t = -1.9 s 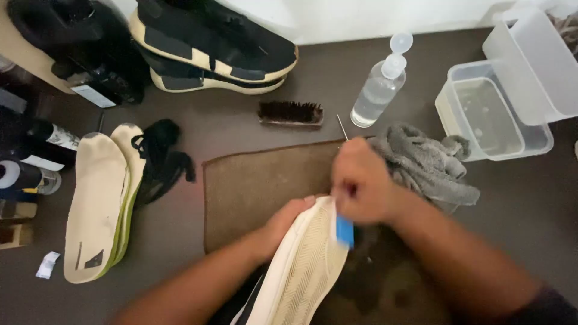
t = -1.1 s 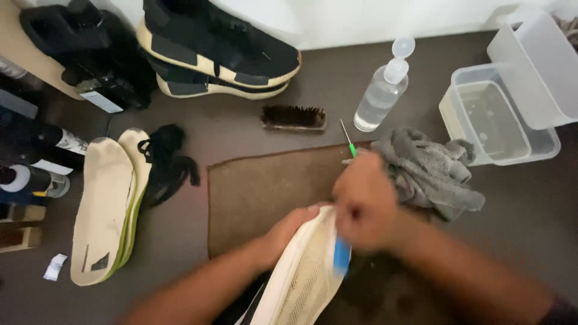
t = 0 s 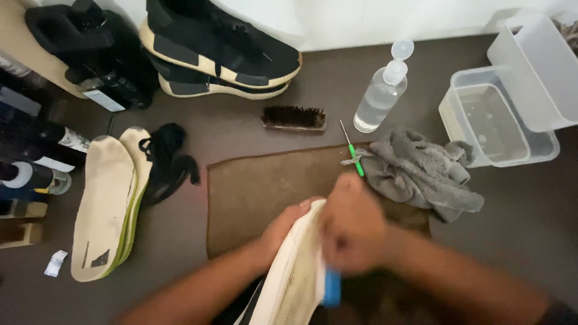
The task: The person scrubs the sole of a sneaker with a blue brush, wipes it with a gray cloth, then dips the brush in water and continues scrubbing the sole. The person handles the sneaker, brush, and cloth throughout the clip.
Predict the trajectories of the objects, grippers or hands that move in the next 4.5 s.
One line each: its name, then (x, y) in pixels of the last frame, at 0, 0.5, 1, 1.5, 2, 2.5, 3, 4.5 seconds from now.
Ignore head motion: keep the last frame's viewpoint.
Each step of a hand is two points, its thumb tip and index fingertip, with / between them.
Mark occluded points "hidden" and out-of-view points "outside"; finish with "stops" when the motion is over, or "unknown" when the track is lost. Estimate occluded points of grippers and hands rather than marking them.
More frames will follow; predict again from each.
blue and red scrub brush: (331, 277) (336, 239) (337, 239) (330, 265) (337, 223) (322, 290) (335, 223) (334, 267)
left hand: (308, 208)/(325, 206) (326, 199)/(338, 203) (318, 193)/(333, 197) (337, 200)/(345, 213) (330, 196)/(335, 205) (323, 194)/(337, 202) (311, 207)/(331, 210) (319, 196)/(335, 207)
right hand: (325, 232)/(329, 239) (323, 203)/(340, 210) (323, 200)/(335, 209) (316, 225)/(333, 232) (332, 183)/(342, 195) (306, 249)/(328, 254) (334, 181)/(342, 194) (315, 228)/(336, 234)

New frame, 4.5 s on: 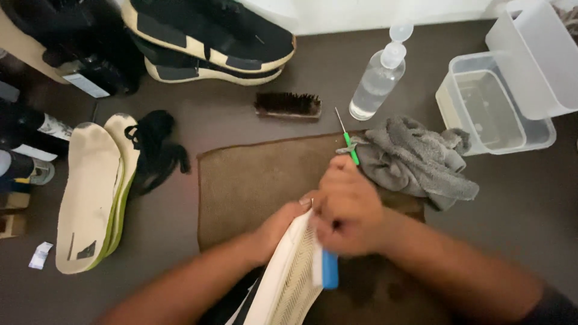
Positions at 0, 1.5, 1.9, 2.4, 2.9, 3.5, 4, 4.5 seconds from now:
blue and red scrub brush: (329, 260) (327, 245) (331, 243) (329, 240) (335, 215) (337, 214) (328, 273) (338, 202)
left hand: (314, 188)/(330, 199) (310, 204)/(330, 204) (310, 193)/(326, 202) (320, 192)/(338, 207) (307, 183)/(329, 195) (309, 191)/(327, 199) (307, 202)/(324, 198) (311, 188)/(326, 198)
right hand: (310, 220)/(331, 226) (320, 197)/(331, 211) (316, 202)/(330, 210) (320, 199)/(337, 210) (333, 178)/(347, 185) (328, 177)/(347, 184) (316, 232)/(328, 231) (335, 165)/(350, 176)

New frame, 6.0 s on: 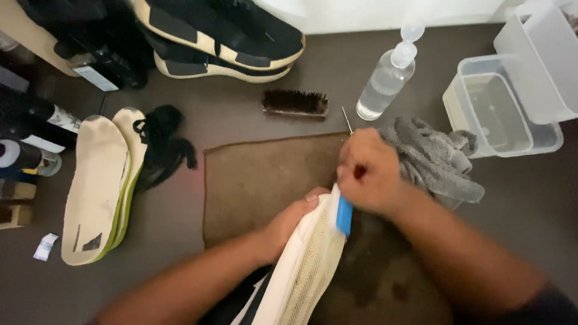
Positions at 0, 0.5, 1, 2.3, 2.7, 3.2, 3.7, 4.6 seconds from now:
black sneaker with white and cream sole: (298, 265) (287, 274) (295, 273) (283, 282) (292, 271) (287, 279) (299, 269) (298, 268)
blue and red scrub brush: (343, 206) (331, 262) (331, 244) (314, 283) (329, 246) (317, 269) (334, 222) (337, 218)
left hand: (321, 191)/(339, 197) (323, 189)/(329, 213) (323, 199)/(336, 198) (324, 198)/(341, 193) (318, 203)/(339, 197) (329, 221)/(347, 202) (329, 198)/(341, 202) (326, 198)/(342, 201)
right hand: (336, 170)/(352, 182) (319, 220)/(331, 225) (324, 199)/(340, 208) (311, 237)/(330, 238) (339, 207)/(349, 209) (322, 218)/(338, 225) (328, 180)/(348, 192) (334, 176)/(351, 188)

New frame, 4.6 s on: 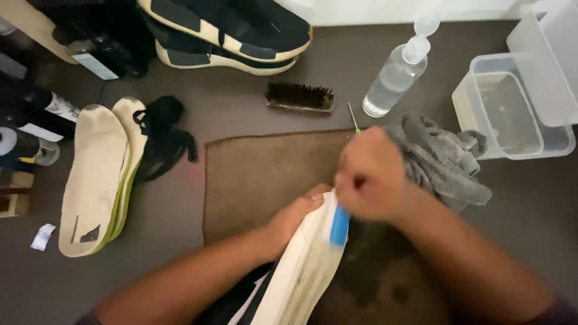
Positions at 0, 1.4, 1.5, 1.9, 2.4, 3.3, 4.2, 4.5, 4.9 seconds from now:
black sneaker with white and cream sole: (297, 265) (288, 264) (296, 260) (293, 258) (295, 260) (289, 257) (291, 259) stops
blue and red scrub brush: (340, 217) (333, 272) (348, 200) (342, 236) (345, 214) (345, 234) (349, 224) (351, 215) (349, 232)
left hand: (327, 196)/(343, 199) (316, 199)/(320, 204) (312, 189)/(321, 196) (307, 193)/(330, 196) (311, 195)/(343, 193) (300, 182)/(320, 184) (301, 189)/(330, 191) (305, 191)/(332, 194) (306, 193)/(331, 194)
right hand: (337, 174)/(354, 187) (332, 222)/(348, 231) (340, 205)/(352, 215) (344, 194)/(360, 205) (339, 220)/(353, 221) (345, 195)/(362, 198) (351, 177)/(362, 189) (349, 171)/(361, 182) (345, 188)/(359, 195)

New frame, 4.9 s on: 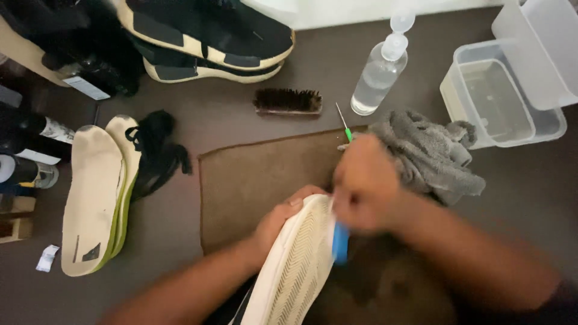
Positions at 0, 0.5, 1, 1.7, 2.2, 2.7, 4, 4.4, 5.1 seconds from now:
blue and red scrub brush: (340, 233) (339, 233) (328, 293) (339, 229) (324, 300) (325, 252) (332, 252) (338, 205) (321, 267)
left hand: (299, 196)/(325, 195) (293, 192)/(323, 192) (294, 193)/(323, 192) (293, 187)/(321, 186) (300, 196)/(324, 198) (307, 197)/(327, 195) (315, 205)/(332, 208) (311, 201)/(339, 200) (317, 189)/(333, 189)
right hand: (333, 190)/(349, 195) (334, 191)/(347, 197) (314, 259)/(333, 259) (317, 260)/(329, 266) (311, 263)/(327, 260) (322, 202)/(339, 208) (319, 213)/(335, 217) (333, 162)/(346, 175) (307, 216)/(325, 225)

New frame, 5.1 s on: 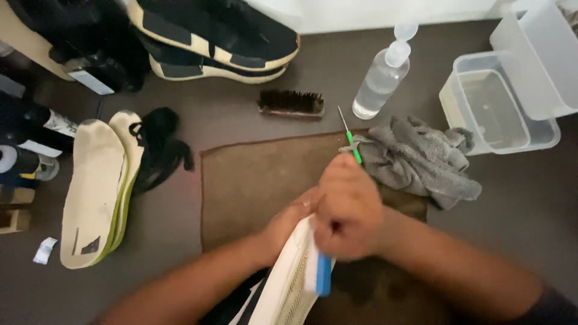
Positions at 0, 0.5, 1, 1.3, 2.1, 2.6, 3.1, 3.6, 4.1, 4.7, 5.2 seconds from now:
black sneaker with white and cream sole: (284, 274) (295, 262) (285, 275) (289, 279) (292, 286) (297, 317) (305, 288) (300, 288) (304, 278) (304, 283) (298, 296)
blue and red scrub brush: (322, 263) (340, 193) (341, 163) (333, 183) (343, 195) stops
gray cloth: (419, 160) (419, 160) (419, 160) (419, 160) (436, 184) (327, 257) (356, 197) (334, 223) (369, 197) (375, 215) (346, 252)
left hand: (317, 190)/(333, 190) (308, 198)/(336, 194) (300, 187)/(330, 190) (307, 188)/(332, 180) (305, 197)/(331, 190) (334, 249)/(343, 215) (314, 213)/(336, 196) (314, 214)/(323, 201) (308, 210)/(328, 195) (314, 208)/(330, 193) (318, 209)/(332, 203)
right hand: (309, 214)/(326, 223) (341, 158)/(346, 172) (347, 166)/(351, 149) (340, 190)/(342, 177) (450, 200)/(492, 166) (324, 259)/(324, 260) (366, 198)/(363, 178) (344, 254)/(338, 231) (381, 210)/(379, 178) (394, 232)/(402, 218) (329, 322)/(322, 313)

